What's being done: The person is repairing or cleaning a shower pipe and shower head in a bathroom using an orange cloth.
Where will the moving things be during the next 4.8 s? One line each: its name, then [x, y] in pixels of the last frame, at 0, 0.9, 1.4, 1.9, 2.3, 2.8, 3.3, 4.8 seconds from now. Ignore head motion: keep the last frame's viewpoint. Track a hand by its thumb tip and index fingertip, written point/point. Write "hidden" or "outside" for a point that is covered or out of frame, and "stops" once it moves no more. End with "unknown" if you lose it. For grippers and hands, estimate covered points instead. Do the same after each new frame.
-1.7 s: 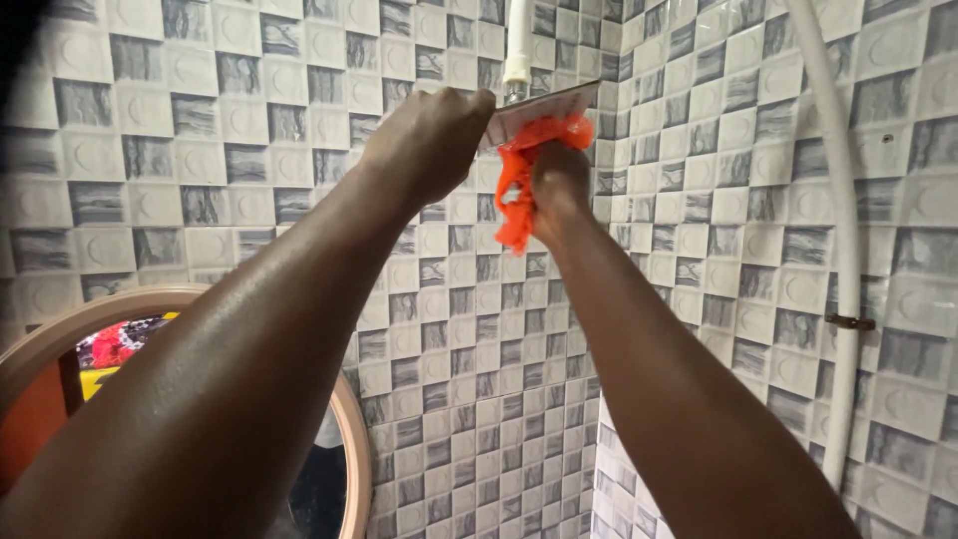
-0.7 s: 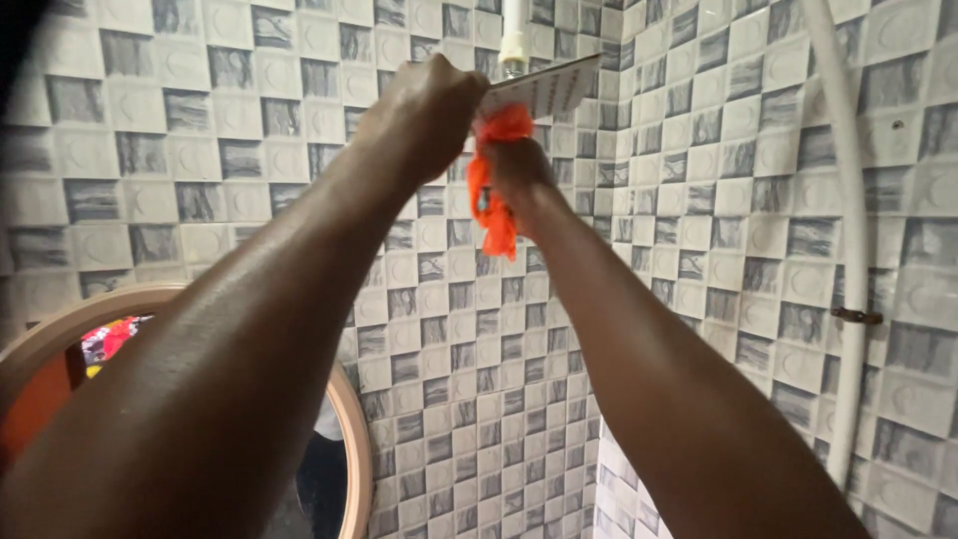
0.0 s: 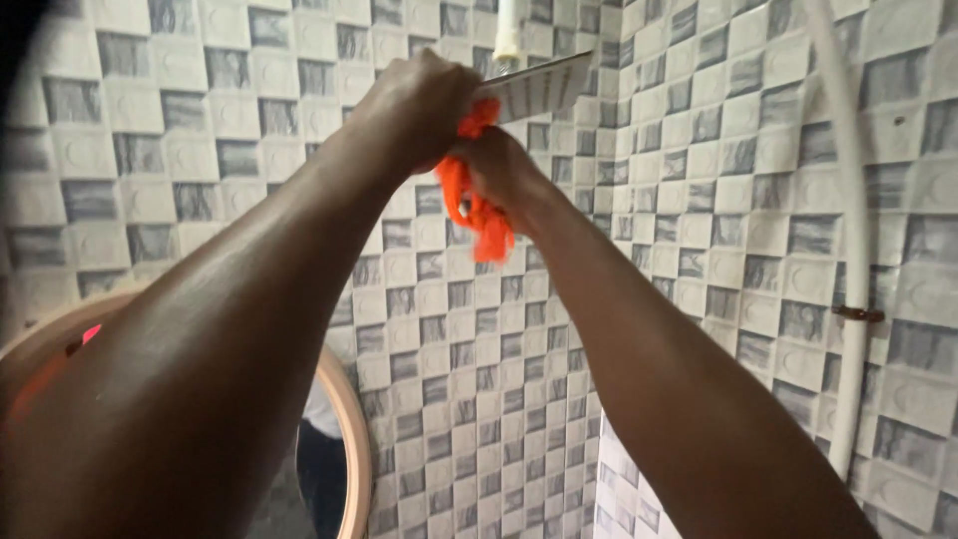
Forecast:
orange cloth: [470, 180] [496, 166] [532, 112] [550, 84] [640, 64] [651, 48] [567, 129] [560, 145]
square metal shower head: [527, 87] [526, 89] [517, 87] [537, 96] [553, 104] [550, 127] [535, 147] [547, 167]
left hand: [458, 116]/[466, 99] [463, 101]/[476, 108] [461, 95]/[472, 97] [496, 99]/[501, 103] [524, 106]/[547, 88] [522, 135]/[539, 124] [516, 145]/[506, 146] [509, 158]/[504, 151]
right hand: [448, 137]/[444, 144] [512, 114]/[493, 113] [551, 68]/[537, 95] [542, 65]/[574, 27] outside outside [559, 127]/[539, 119] [567, 141]/[547, 140]

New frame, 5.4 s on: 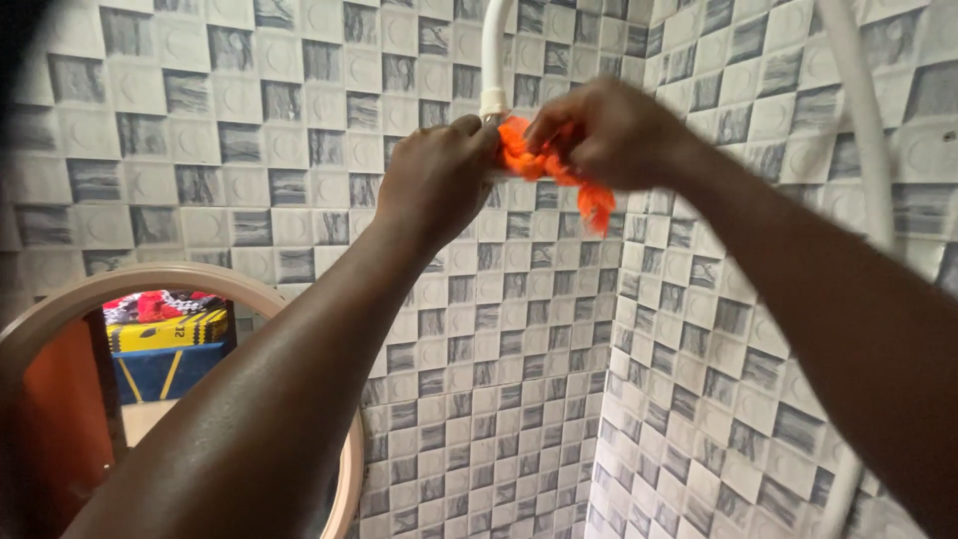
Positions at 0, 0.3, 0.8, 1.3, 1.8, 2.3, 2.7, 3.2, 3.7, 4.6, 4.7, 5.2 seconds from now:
orange cloth: [543, 162] [520, 68] [496, 120] [461, 131] [445, 128] outside outside outside outside outside outside [552, 29]
square metal shower head: [503, 174] [506, 165] [512, 151] [496, 164] [486, 160] [490, 132] stops
left hand: [497, 163]/[491, 141] [536, 110]/[488, 37] [486, 140]/[481, 144] [479, 147]/[467, 155] [432, 155]/[424, 151] outside outside [495, 47]/[492, 70] [489, 55]/[482, 82] outside outside outside
right hand: [566, 143]/[538, 137] [505, 28]/[513, 20] [474, 64]/[481, 62] [477, 95]/[481, 110] [471, 91]/[479, 105] outside outside outside outside outside outside outside

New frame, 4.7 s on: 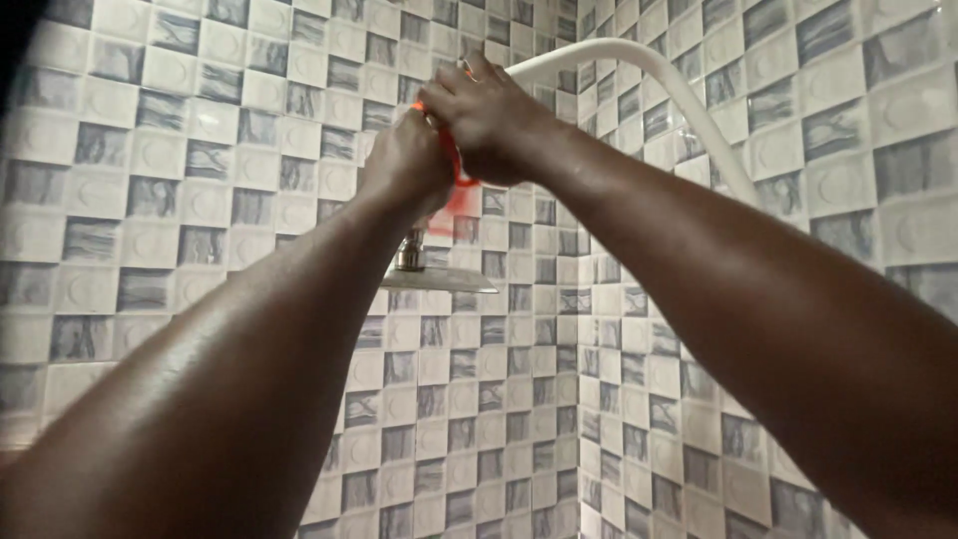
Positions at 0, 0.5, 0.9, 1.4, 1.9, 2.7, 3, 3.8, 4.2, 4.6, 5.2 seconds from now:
orange cloth: [454, 165] [492, 192] [505, 98] [459, 137] [513, 141] [620, 133] [660, 172] [601, 117] [639, 160] [728, 226] [785, 255]
left hand: [432, 144]/[421, 132] [445, 160]/[433, 131] [432, 162]/[431, 145] [430, 165]/[436, 147] [428, 169]/[425, 146] [432, 171]/[429, 130] [467, 151]/[480, 102] [505, 157]/[509, 76] [504, 167]/[519, 84] [539, 164]/[541, 57] [733, 259]/[730, 210]
right hand: [468, 119]/[443, 97] [487, 147]/[440, 96] [523, 141]/[502, 91] [482, 154]/[468, 124] [505, 146]/[487, 118] [621, 127]/[642, 78] [653, 161]/[688, 128] [611, 88]/[624, 55] [649, 114]/[672, 100] [733, 185]/[755, 175] [763, 239]/[791, 200]

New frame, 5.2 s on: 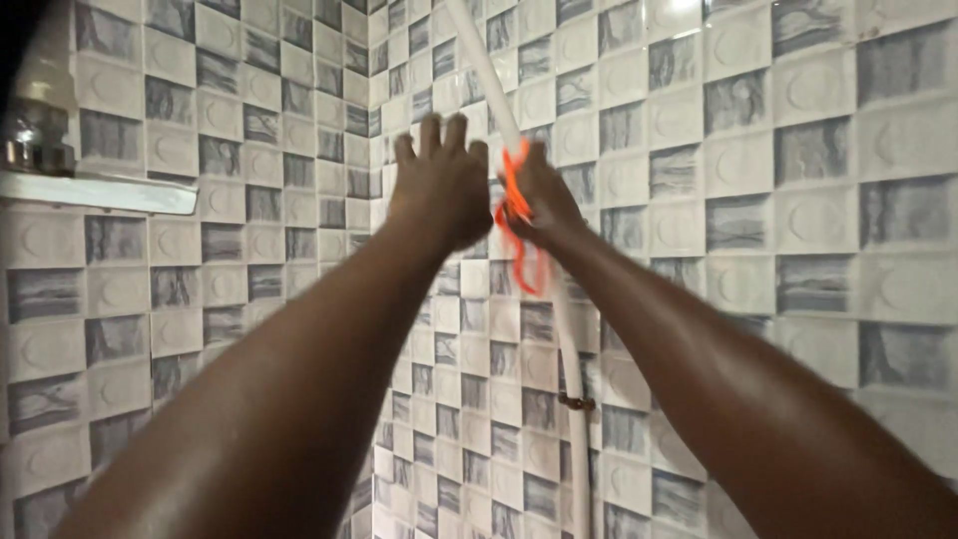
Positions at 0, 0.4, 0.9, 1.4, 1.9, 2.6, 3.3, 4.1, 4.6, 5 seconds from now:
orange cloth: [518, 202] [507, 198] [536, 236] [548, 298] [554, 273] [580, 350] [575, 385] [558, 362] [633, 370] [591, 429]
left hand: [470, 200]/[469, 153] [463, 258]/[467, 219] [464, 267]/[476, 216] [477, 286]/[488, 239] [492, 305]/[506, 257] [487, 365]/[510, 298] [436, 410]/[471, 351] [493, 408]/[514, 345] [527, 429]/[545, 374] [539, 451]/[557, 395]
right hand: [503, 186]/[523, 151] [505, 163]/[520, 146] [535, 197]/[547, 187] [548, 257]/[558, 246] [552, 244]/[573, 226] [589, 299]/[596, 278] [585, 392]/[582, 353] [565, 352]/[562, 343] [638, 367]/[619, 354] [602, 434]/[591, 407]

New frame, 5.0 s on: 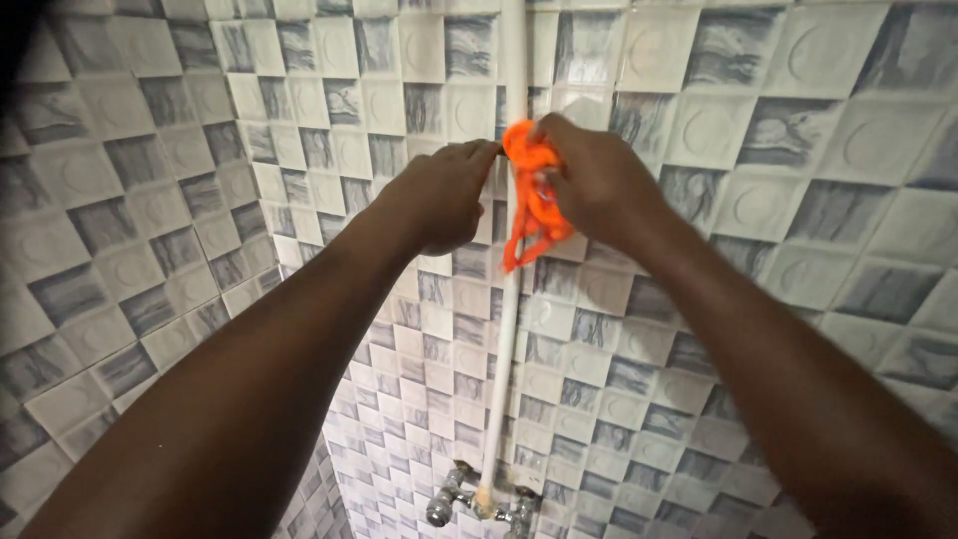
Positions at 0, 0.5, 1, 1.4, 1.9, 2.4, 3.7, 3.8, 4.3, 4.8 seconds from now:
orange cloth: [530, 180] [510, 220] [491, 298] [494, 240] [490, 249] [504, 261] [499, 390] [504, 354] [505, 370] [502, 408]
left hand: [471, 209]/[491, 147] [469, 238]/[489, 174] [443, 254]/[455, 203] [501, 299]/[503, 224] [486, 257]/[487, 238] [505, 257]/[492, 245] [495, 380]/[496, 370] [494, 349]/[498, 337] [503, 363]/[501, 353] [502, 391]/[494, 388]
right hand: [542, 184]/[531, 156] [512, 227]/[504, 203] [502, 289]/[497, 275] [496, 235]/[511, 219] [513, 263]/[513, 243] [531, 277]/[536, 244] [528, 369]/[533, 348] [528, 365]/[532, 345] [531, 369]/[533, 349] [526, 401]/[528, 383]

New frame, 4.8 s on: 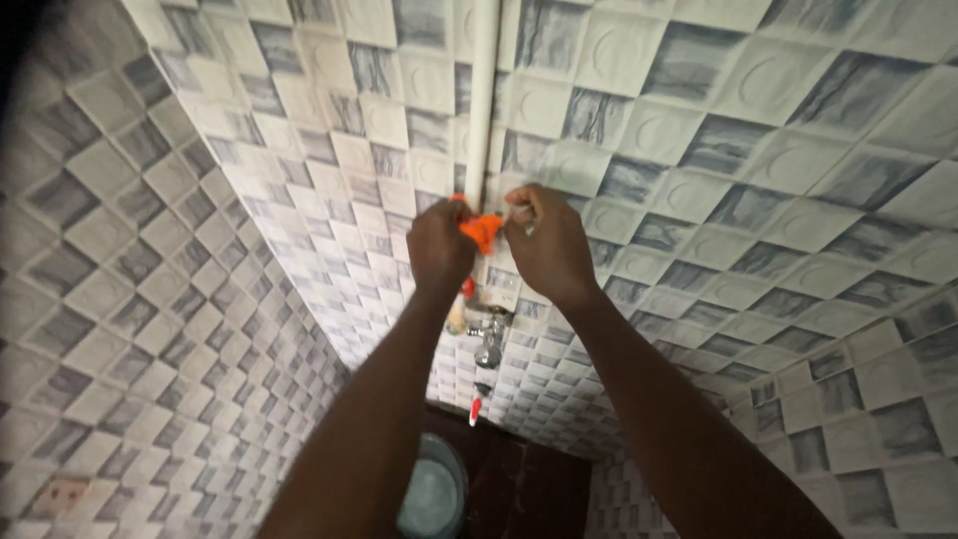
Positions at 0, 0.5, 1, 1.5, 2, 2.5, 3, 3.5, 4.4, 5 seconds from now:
orange cloth: [479, 231] [494, 252] [475, 232] [468, 233] [462, 200] [463, 201] [464, 233] [471, 284] [473, 297] [488, 324]
left hand: [478, 211]/[469, 208] [484, 257]/[484, 227] [473, 254]/[454, 190] [449, 235]/[446, 210] [449, 234]/[452, 229] [445, 271]/[439, 230] [456, 271]/[448, 239] [455, 293]/[458, 269] [455, 321]/[461, 291] [477, 353]/[469, 332]
right hand: [509, 220]/[511, 199] [517, 263]/[520, 240] [484, 240]/[492, 215] [464, 238]/[476, 236] [465, 217]/[475, 208] [467, 226]/[482, 207] [468, 245]/[480, 238] [464, 285]/[479, 270] [477, 296]/[478, 278] [495, 335]/[485, 331]

